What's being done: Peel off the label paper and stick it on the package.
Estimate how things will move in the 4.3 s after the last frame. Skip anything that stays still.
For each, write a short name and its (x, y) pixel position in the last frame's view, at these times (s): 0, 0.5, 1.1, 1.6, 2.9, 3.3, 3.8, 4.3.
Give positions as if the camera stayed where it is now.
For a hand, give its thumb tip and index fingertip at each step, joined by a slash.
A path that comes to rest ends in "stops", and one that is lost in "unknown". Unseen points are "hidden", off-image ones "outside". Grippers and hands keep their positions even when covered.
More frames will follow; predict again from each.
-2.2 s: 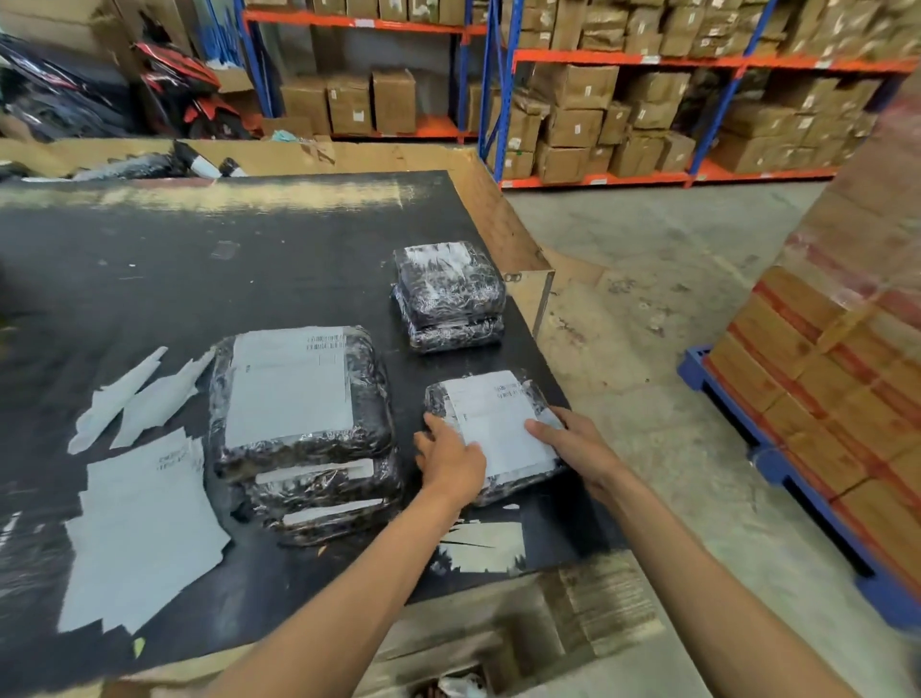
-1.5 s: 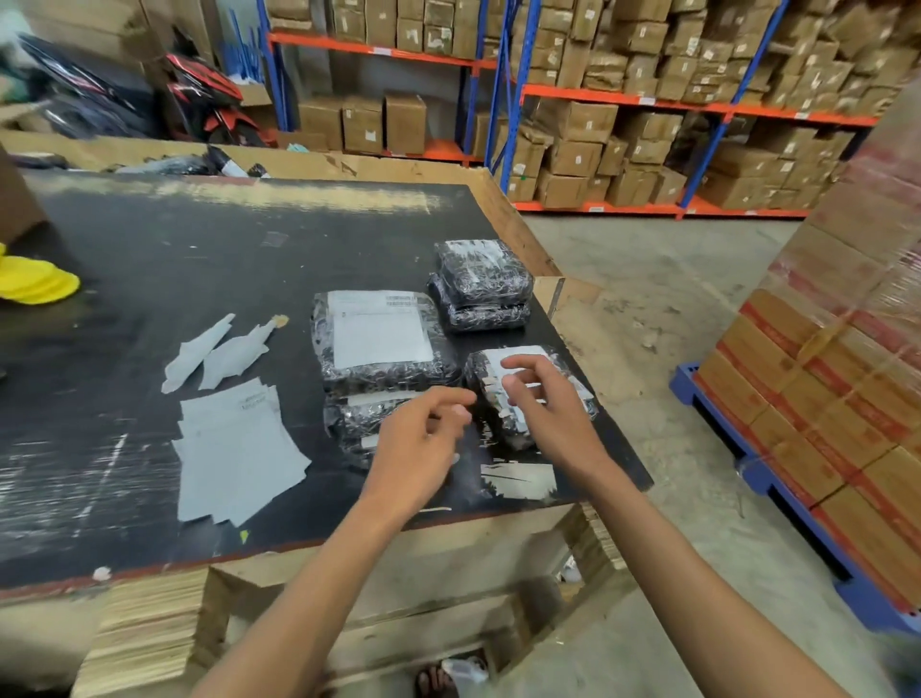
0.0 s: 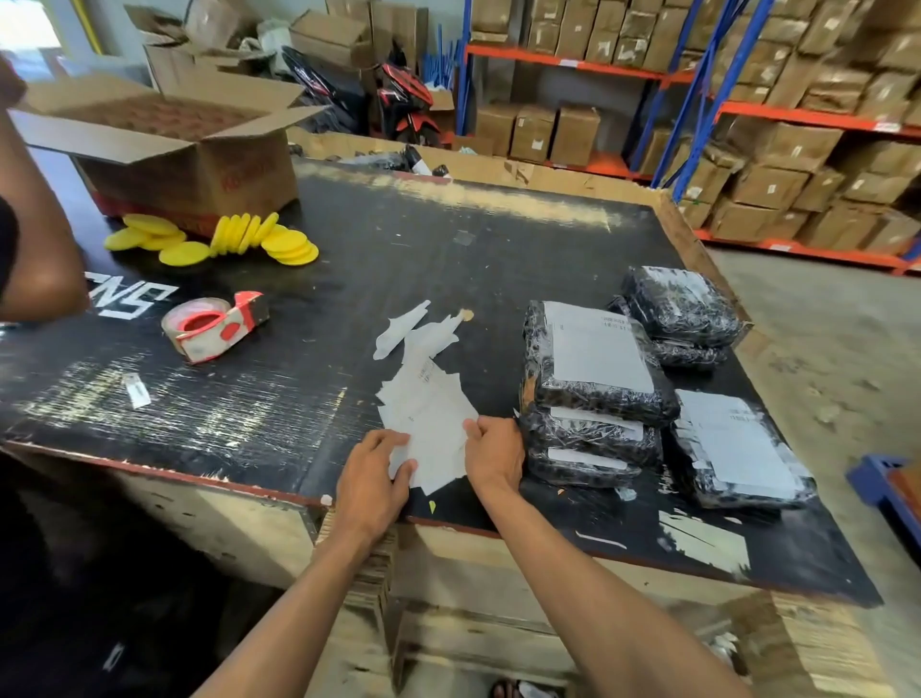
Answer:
white shipping label: (429, 420) (443, 359) (456, 335) (463, 333) (458, 463) (462, 455) (448, 430) (443, 428)
left hand: (412, 458)/(408, 437) (396, 404)/(418, 417) (397, 402)/(417, 411) (410, 400)/(428, 404) (447, 405)/(463, 429) (448, 406)/(461, 425) (440, 404)/(459, 421) (447, 413)/(460, 419)
right hand: (470, 424)/(477, 448) (462, 410)/(457, 404) (466, 391)/(473, 387) (475, 389)/(481, 385) (453, 425)/(453, 414) (462, 413)/(456, 413) (463, 429)/(454, 407) (463, 422)/(450, 404)

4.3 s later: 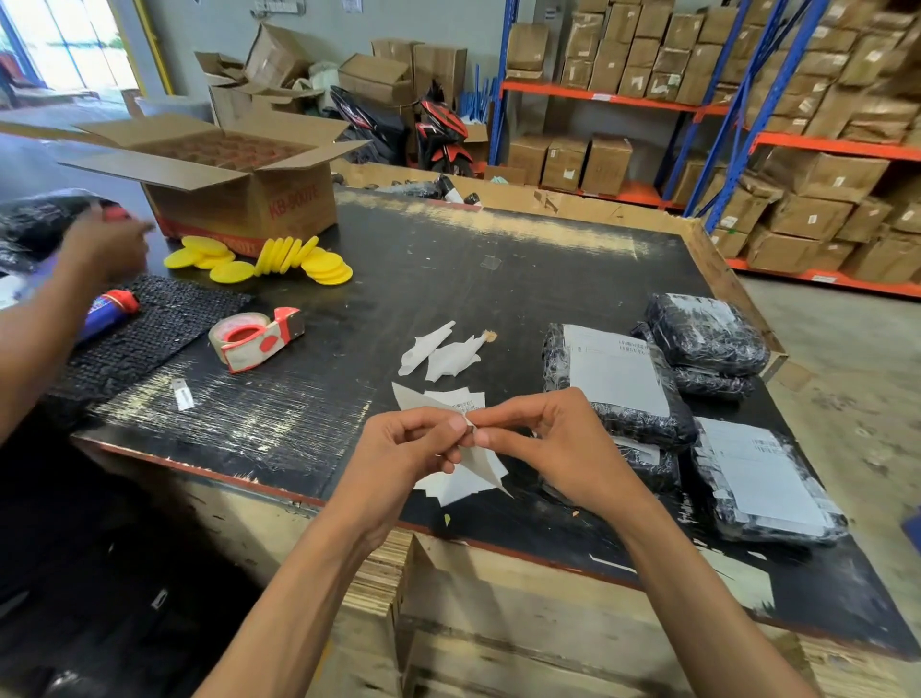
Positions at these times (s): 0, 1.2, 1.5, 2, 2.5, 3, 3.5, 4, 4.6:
white shipping label: (458, 439) (447, 408) (448, 404) (483, 401) (550, 340) (570, 296) (597, 251) (687, 238) (764, 275)
white label backing paper: hidden hidden hidden (442, 379) (439, 358) (451, 353) (483, 345) stops
left hand: (462, 424)/(474, 431) (474, 432)/(477, 441) (473, 430)/(477, 441) (431, 399)/(425, 407) (405, 347)/(407, 353) (441, 337)/(442, 338) (501, 233)/(510, 264) (650, 234)/(653, 243) (734, 253)/(740, 264)
right hand: (476, 434)/(465, 416) (478, 438)/(472, 430) (482, 433)/(476, 432) (536, 396)/(529, 395) (616, 316)/(629, 307) (628, 280)/(636, 271) (654, 226)/(664, 219) (675, 259)/(690, 230) (805, 270)/(804, 271)

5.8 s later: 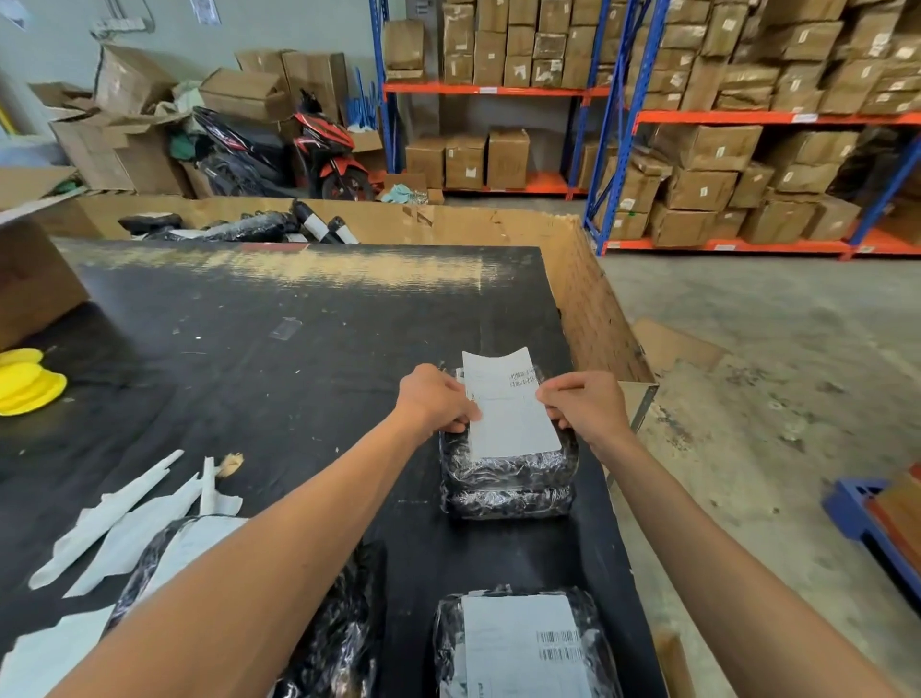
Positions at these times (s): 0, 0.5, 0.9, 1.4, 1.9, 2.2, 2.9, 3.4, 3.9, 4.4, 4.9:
black plastic-wrapped package: (508, 432) (508, 432) (508, 432) (508, 432) (508, 432) (508, 432) (508, 432) (508, 432) (506, 423) (507, 448) outside
white shipping label: (508, 404) (509, 409) (509, 412) (513, 414) (512, 415) (510, 416) (505, 414) (507, 413) (503, 411) (508, 435) (535, 677)
left hand: (474, 419)/(469, 410) (503, 424)/(478, 354) (499, 445)/(484, 368) (500, 452)/(496, 367) (484, 378)/(480, 364) (477, 384)/(487, 368) (495, 437)/(487, 368) (497, 454)/(480, 361) (487, 459)/(431, 379) (530, 449)/(448, 415) (510, 686)/(418, 601)
right hand: (544, 395)/(539, 399) (537, 386)/(536, 365) (528, 387)/(504, 359) (539, 376)/(528, 359) (528, 373)/(518, 366) (531, 387)/(520, 369) (532, 456)/(525, 371) (537, 450)/(528, 382) (530, 444)/(536, 415) (551, 439)/(565, 408) (596, 697)/(578, 680)

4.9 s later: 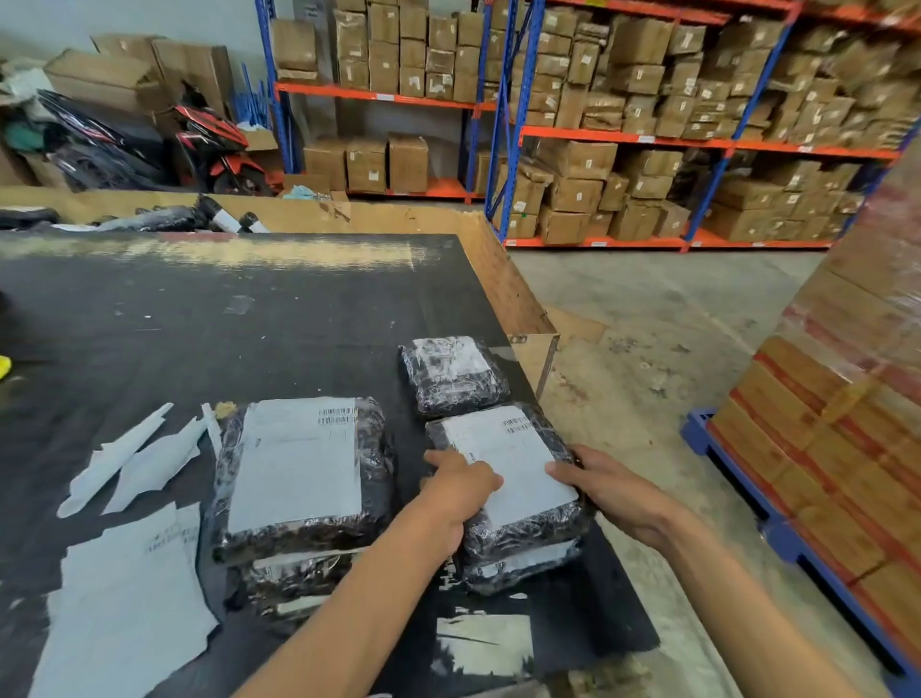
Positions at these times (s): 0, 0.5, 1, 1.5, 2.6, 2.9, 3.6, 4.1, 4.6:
white shipping label: (127, 597) (127, 597) (127, 597) (146, 597) (71, 533) (39, 527) (48, 529) (50, 531) (24, 596)
left hand: (493, 472)/(421, 453) (510, 464)/(435, 413) (145, 487)/(175, 458) (86, 683)/(77, 643) outside outside outside outside outside
right hand: (544, 466)/(533, 460) (528, 453)/(540, 413) (230, 455)/(226, 417) (121, 644)/(167, 601) (111, 580)/(111, 583) (91, 575)/(94, 584) (109, 578)/(105, 589) (111, 578)/(113, 585) (47, 649)/(74, 625)

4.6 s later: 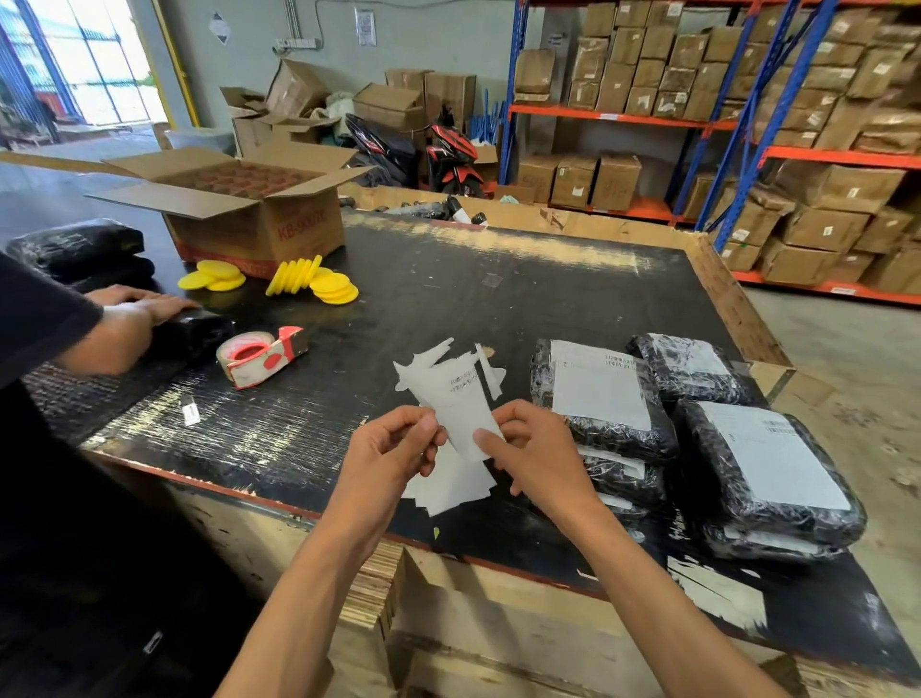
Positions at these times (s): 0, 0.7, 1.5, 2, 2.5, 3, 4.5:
white shipping label: (455, 403) (476, 484) (503, 384) (653, 334) (678, 304) (685, 288) (715, 333)
white label backing paper: hidden hidden (452, 399) (442, 369) (458, 362) (471, 366) (471, 366)
left hand: (435, 419)/(451, 425) (452, 428)/(465, 440) (452, 388)/(461, 389) (434, 346)/(427, 356) (448, 334)/(426, 351) (529, 275)/(527, 286) (686, 327)/(681, 331)
right hand: (475, 432)/(485, 426) (459, 432)/(446, 428) (565, 384)/(556, 390) (711, 329)/(704, 327) (728, 290)/(712, 289) (714, 268)/(704, 269) (735, 345)/(733, 345)

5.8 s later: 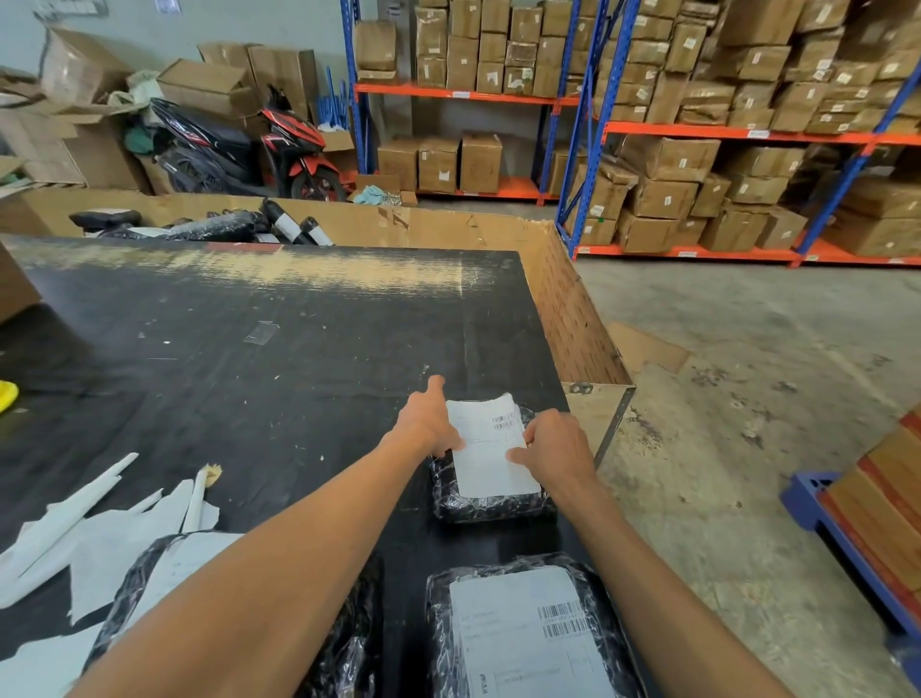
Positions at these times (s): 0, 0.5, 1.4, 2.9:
black plastic-wrapped package: (492, 465) (492, 465) (492, 465) (563, 496)
white shipping label: (489, 446) (490, 449) (492, 451) (562, 532)
left hand: (454, 444)/(442, 387) (472, 492)/(457, 401) (466, 497)/(456, 396) (510, 566)/(475, 465)
right hand: (514, 454)/(532, 456) (503, 434)/(485, 392) (535, 489)/(511, 400) (644, 540)/(607, 548)

